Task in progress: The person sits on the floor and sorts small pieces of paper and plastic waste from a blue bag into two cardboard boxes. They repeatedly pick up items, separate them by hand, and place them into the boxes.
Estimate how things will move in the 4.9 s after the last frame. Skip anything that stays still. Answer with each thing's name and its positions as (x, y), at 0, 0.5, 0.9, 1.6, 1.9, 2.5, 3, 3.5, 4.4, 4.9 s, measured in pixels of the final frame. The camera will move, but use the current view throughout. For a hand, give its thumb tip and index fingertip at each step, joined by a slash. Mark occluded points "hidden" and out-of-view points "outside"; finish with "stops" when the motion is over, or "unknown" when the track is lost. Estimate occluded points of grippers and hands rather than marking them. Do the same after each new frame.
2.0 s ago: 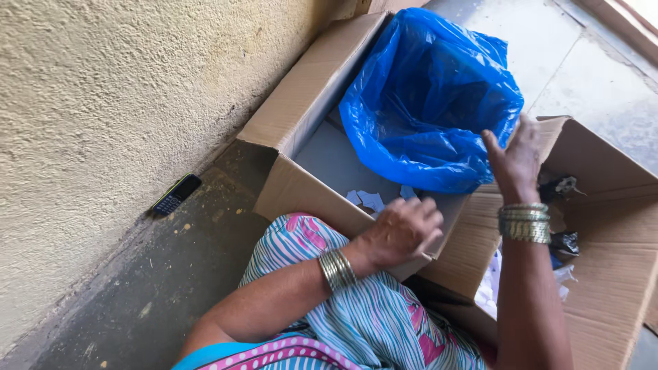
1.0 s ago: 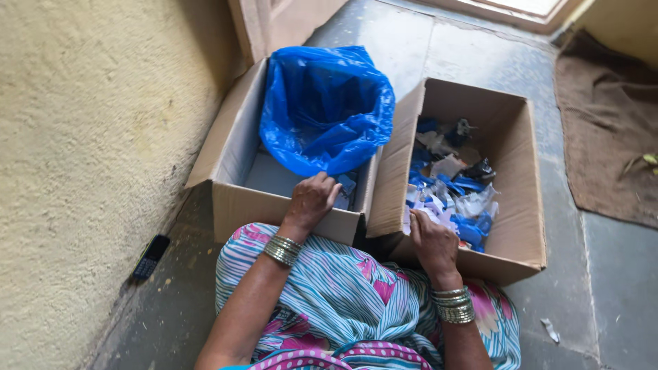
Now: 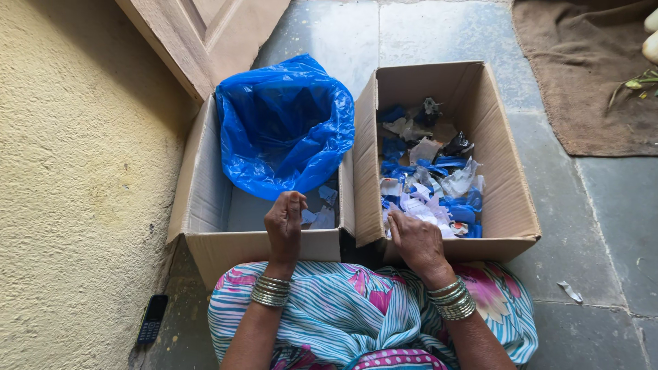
bunch of white paper scraps: (319, 217) (319, 217) (319, 217) (319, 217) (319, 217) (319, 217) (311, 230) (330, 218) (379, 187) (419, 183)
left hand: (298, 195)/(306, 201) (388, 220)/(379, 181) (389, 221)/(376, 182) (353, 196)/(349, 186) (319, 212)/(317, 207) (320, 226)/(328, 198) (315, 241)/(325, 209) (337, 221)/(336, 220) (386, 176)/(390, 152) (312, 225)/(310, 220)

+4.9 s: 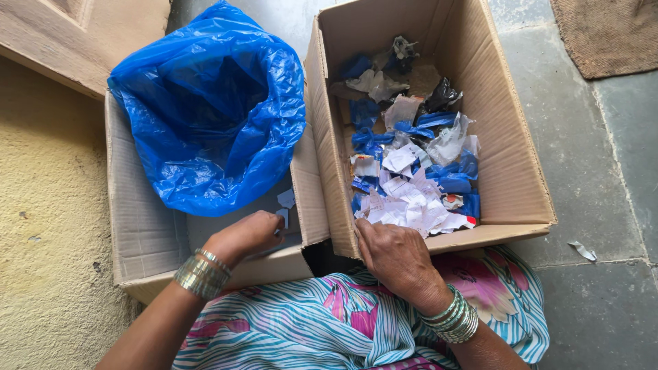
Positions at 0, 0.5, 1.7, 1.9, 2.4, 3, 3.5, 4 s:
left hand: (279, 234)/(277, 226) (281, 244)/(274, 208) (313, 211)/(311, 206) (319, 213)/(317, 202) (314, 194)/(312, 178) (316, 200)/(314, 189) (315, 196)/(312, 174) (316, 197)/(314, 177)

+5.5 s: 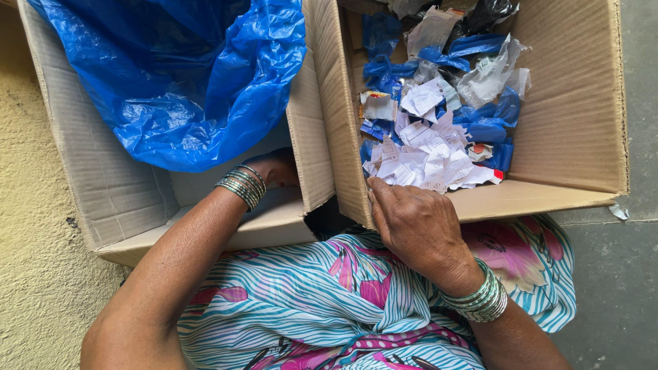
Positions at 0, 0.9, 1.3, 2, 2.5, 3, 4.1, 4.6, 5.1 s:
left hand: (310, 178)/(311, 163) (308, 172)/(306, 183) (266, 187)/(262, 190) (373, 204)/(348, 114) (293, 183)/(283, 165) (292, 167)/(278, 180) (315, 203)/(292, 214) (310, 195)/(287, 206) (314, 184)/(298, 156)
right hand: (372, 201)/(374, 180) (370, 197)/(373, 177) (372, 200)/(372, 181) (376, 208)/(393, 212) (367, 201)/(368, 184) (364, 196)/(375, 196) (375, 194)/(386, 194) (364, 199)/(375, 197) (353, 175)/(368, 174)

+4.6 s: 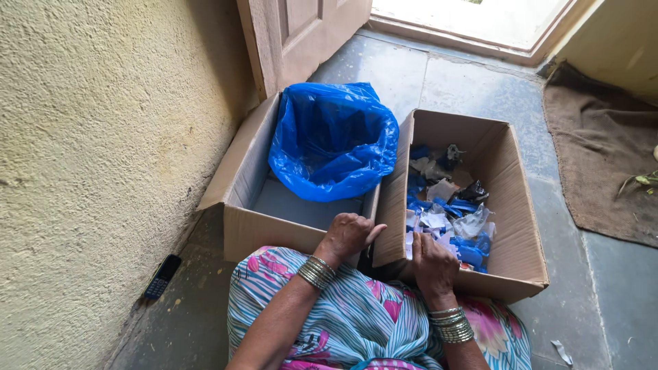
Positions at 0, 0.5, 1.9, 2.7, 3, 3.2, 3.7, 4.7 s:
blue plastic scrap: hidden hidden hidden (378, 217) (383, 218) (383, 216) (339, 165) hidden
left hand: (384, 228)/(364, 233) (398, 212)/(395, 197) (387, 204)/(385, 202) (385, 199)/(386, 193) (383, 204)/(387, 192) (381, 200)/(386, 190) (334, 163)/(333, 155) (387, 203)/(383, 194)
right hand: (415, 235)/(419, 240) (405, 234)/(411, 239) (418, 199)/(419, 199) (394, 208)/(392, 197) (397, 206)/(398, 195) (399, 204)/(400, 194) (402, 204)/(403, 194) (395, 210)/(395, 199)

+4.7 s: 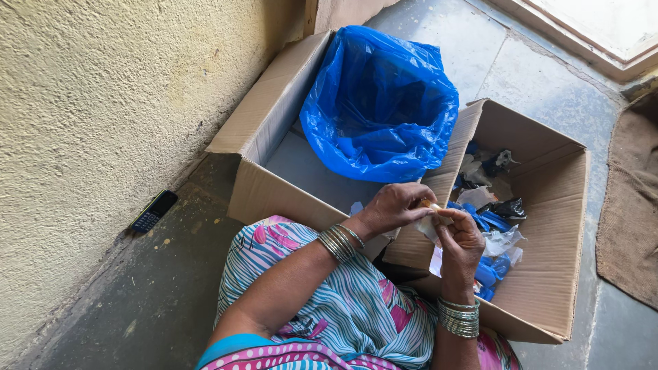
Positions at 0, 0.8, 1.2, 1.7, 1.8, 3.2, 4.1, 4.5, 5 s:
white and orange wrapper scrap: (428, 218) (384, 126) (350, 126) stops
left hand: (434, 213)/(432, 199) (382, 135)/(360, 113) (399, 187)/(393, 156) (373, 174)/(381, 176) (374, 177)/(381, 179) (442, 246)/(446, 228) (438, 240)/(446, 231) (440, 232)/(445, 219) (443, 221)/(440, 207)
right hand: (438, 222)/(443, 209) (439, 220)/(442, 210) (437, 219)/(440, 210) (441, 212)/(439, 204) (438, 195)/(433, 185) (495, 153)/(492, 150) (453, 242)/(452, 216) (470, 212)/(471, 212) (465, 219)/(459, 215)

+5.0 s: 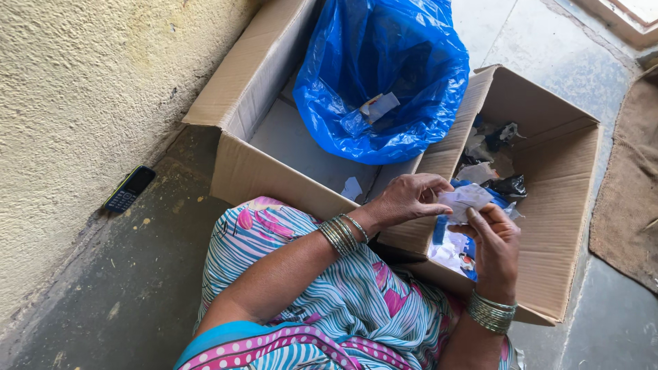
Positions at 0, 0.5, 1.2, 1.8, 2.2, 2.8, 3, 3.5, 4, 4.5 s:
white paper piece: (459, 201) (456, 204) (428, 171) (329, 183) (329, 183) (329, 183) (329, 183) (329, 183) hidden hidden
white paper piece: (473, 197) (471, 199) (493, 193) (464, 204) (437, 173) (356, 187) (356, 187) (356, 187) (356, 187) hidden
clear plastic scrap: hidden hidden hidden hidden (457, 205) (457, 205) (457, 205) (431, 159) (339, 92) (339, 92)
left hand: (450, 212)/(447, 194) (445, 199)/(444, 197) (417, 157)/(419, 157) (445, 206)/(442, 186) (417, 170)/(419, 162) (420, 189)/(439, 165) (435, 214)/(448, 197) (413, 146)/(416, 147) (379, 125)/(381, 97) (387, 134)/(387, 126)
right hand: (473, 210)/(467, 204) (463, 214)/(457, 205) (496, 207)/(487, 204) (468, 216)/(465, 210) (499, 209)/(481, 206) (497, 215)/(478, 210) (489, 224)/(466, 214) (479, 222)/(465, 203) (463, 213)/(460, 204) (474, 206)/(469, 200)

